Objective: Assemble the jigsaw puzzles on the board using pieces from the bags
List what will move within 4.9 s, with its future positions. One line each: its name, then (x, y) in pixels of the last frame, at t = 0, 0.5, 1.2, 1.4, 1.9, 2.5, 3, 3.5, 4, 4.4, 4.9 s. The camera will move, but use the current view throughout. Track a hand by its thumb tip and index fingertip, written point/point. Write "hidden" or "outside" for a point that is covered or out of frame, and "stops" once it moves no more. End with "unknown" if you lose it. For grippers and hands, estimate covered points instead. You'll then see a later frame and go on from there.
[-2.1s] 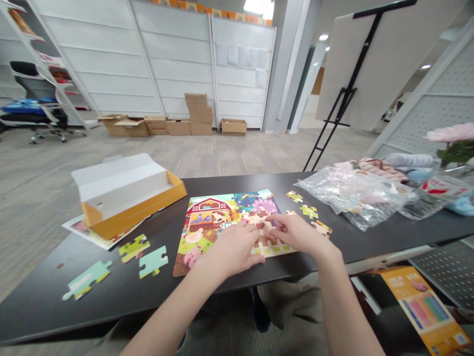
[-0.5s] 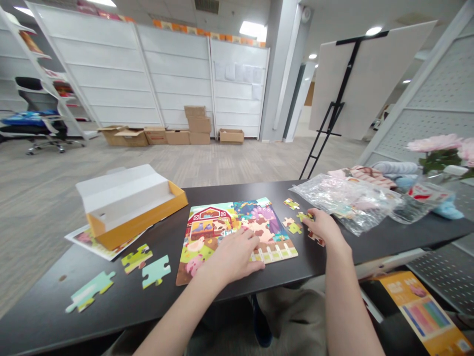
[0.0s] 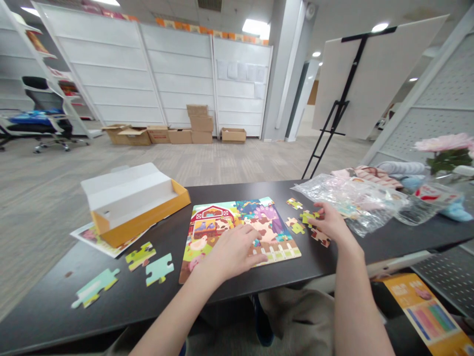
yellow-green puzzle piece: (310, 217) (270, 220) (237, 221) (234, 221) (233, 216) (243, 209) (244, 209) (244, 215) stops
green and pink puzzle piece: (295, 225) (295, 225) (295, 225) (295, 225) (295, 225) (295, 225) (295, 225) (295, 225) (295, 225) (293, 224) (284, 217)
left hand: (266, 258)/(260, 243) (263, 229)/(260, 222) (242, 225)/(242, 215) (236, 223)/(235, 216) (230, 218)/(230, 211) (240, 232)/(236, 225) (242, 231)/(236, 224) (248, 234)/(244, 220) (248, 233)/(245, 221) (246, 232)/(242, 222) (231, 229)/(233, 224)
right hand: (309, 218)/(313, 207) (277, 213)/(277, 209) (239, 226)/(240, 222) (239, 224)/(242, 225) (240, 215)/(243, 212) (252, 209)/(247, 205) (252, 208)/(245, 206) (252, 212)/(245, 208) (258, 213)/(254, 212) (293, 228)/(297, 220) (286, 214)/(287, 207)

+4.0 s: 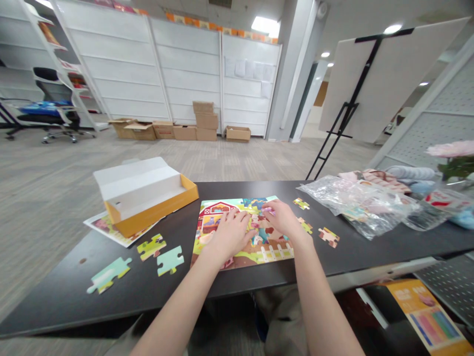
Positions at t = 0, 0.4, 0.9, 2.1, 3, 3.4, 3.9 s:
green and pink puzzle piece: (305, 226) (301, 223) (295, 215) (251, 220) (250, 232) (253, 233) (254, 237)
left hand: (256, 230)/(252, 219) (254, 228)/(250, 219) (240, 225)/(242, 220) (254, 227)/(253, 215) (243, 226)/(247, 224) (246, 232)/(248, 230) (254, 240)/(253, 239)
right hand: (265, 212)/(261, 210) (299, 228)/(303, 221) (294, 213)/(295, 207) (257, 216)/(259, 213) (257, 228)/(262, 227) (261, 230)/(265, 230) (266, 237)/(268, 230)

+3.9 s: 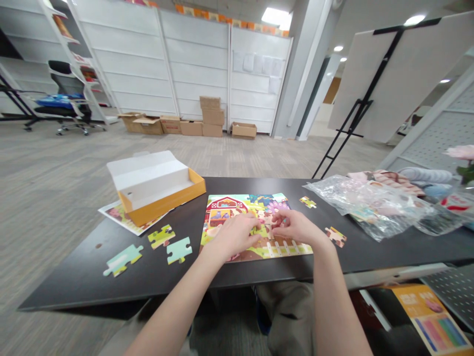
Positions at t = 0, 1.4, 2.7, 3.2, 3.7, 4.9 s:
pink and brown cow-spotted puzzle piece: (335, 236) (335, 236) (272, 215) (279, 221) (293, 225) (292, 227)
left hand: (260, 235)/(259, 234) (260, 232)/(257, 234) (269, 220)/(270, 206) (265, 224)/(271, 222) (266, 234)/(265, 239) (269, 245)/(265, 241)
right hand: (272, 233)/(274, 226) (323, 228)/(322, 222) (274, 207)/(277, 205) (287, 215)/(287, 213) (296, 224)/(297, 221) (289, 234)/(291, 230)

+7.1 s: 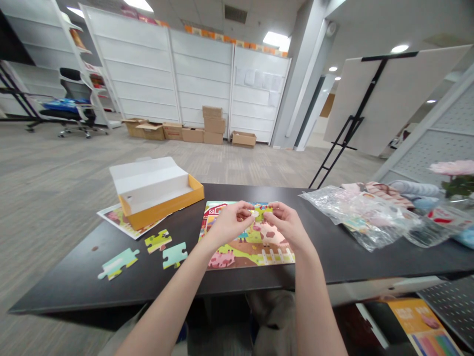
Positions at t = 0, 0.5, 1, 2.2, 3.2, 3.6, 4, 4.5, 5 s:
green puzzle piece with brown and cream patch: (261, 213) (251, 215) (273, 206) (253, 205) (253, 202) (255, 201) (267, 202) (255, 203) (242, 211)
left hand: (256, 219)/(256, 212) (247, 218)/(246, 213) (238, 226)/(241, 224) (235, 232)/(235, 235) (235, 234)/(235, 235) (235, 233)/(235, 235) (235, 232)/(235, 234) (237, 232)/(236, 233) (240, 215)/(241, 209)
right hand: (264, 213)/(265, 211) (262, 215)/(263, 207) (276, 206)/(284, 204) (258, 203)/(261, 201) (259, 197)/(260, 196) (262, 198)/(262, 195) (272, 200)/(271, 196) (260, 201)/(261, 197) (247, 210)/(249, 203)

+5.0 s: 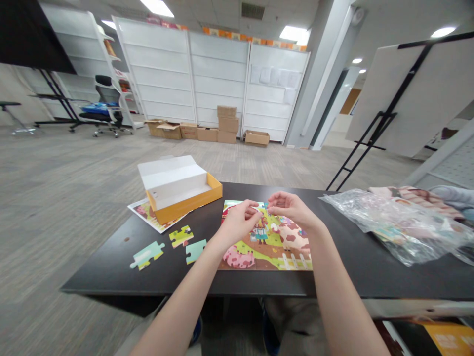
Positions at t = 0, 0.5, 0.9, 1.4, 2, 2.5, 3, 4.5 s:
green puzzle piece with brown and cream patch: (264, 212) (264, 207) (263, 205) (288, 196) (312, 204) (304, 214) (300, 216) (297, 217)
left hand: (260, 215)/(261, 209) (262, 213)/(258, 207) (257, 208)/(255, 200) (254, 202)/(253, 198) (242, 217)/(243, 215) (255, 224)/(257, 221) stops
right hand: (268, 211)/(269, 203) (270, 208)/(269, 200) (271, 209)/(270, 200) (287, 199)/(291, 192) (313, 206)/(312, 196) (305, 213)/(306, 208) (303, 217)/(304, 214) (296, 213)/(298, 213)

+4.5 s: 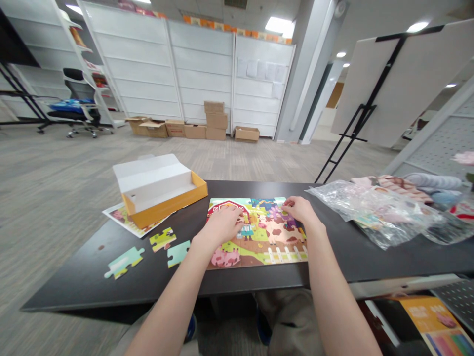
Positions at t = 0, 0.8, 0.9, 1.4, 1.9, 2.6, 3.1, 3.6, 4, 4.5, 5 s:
green puzzle piece with brown and cream patch: (284, 211) (283, 210) (284, 209) (263, 213) (290, 215) (288, 215) (285, 214) stops
left hand: (242, 222)/(242, 219) (238, 223)/(242, 212) (238, 223)/(242, 211) (258, 216)/(259, 210) (254, 219)/(255, 213) (252, 221)/(254, 216) (250, 220)/(251, 213) (236, 205)/(236, 202) (229, 203)/(230, 200) (238, 213)/(238, 210) (240, 228)/(237, 224)
right hand: (283, 208)/(285, 207) (285, 208)/(287, 205) (286, 203)/(288, 200) (265, 223)/(264, 215) (292, 218)/(293, 214) (292, 222)/(292, 215) (290, 225)/(286, 218) (287, 216)/(290, 217) (292, 213)/(293, 212) (290, 215)/(290, 215) (293, 220)/(288, 217)

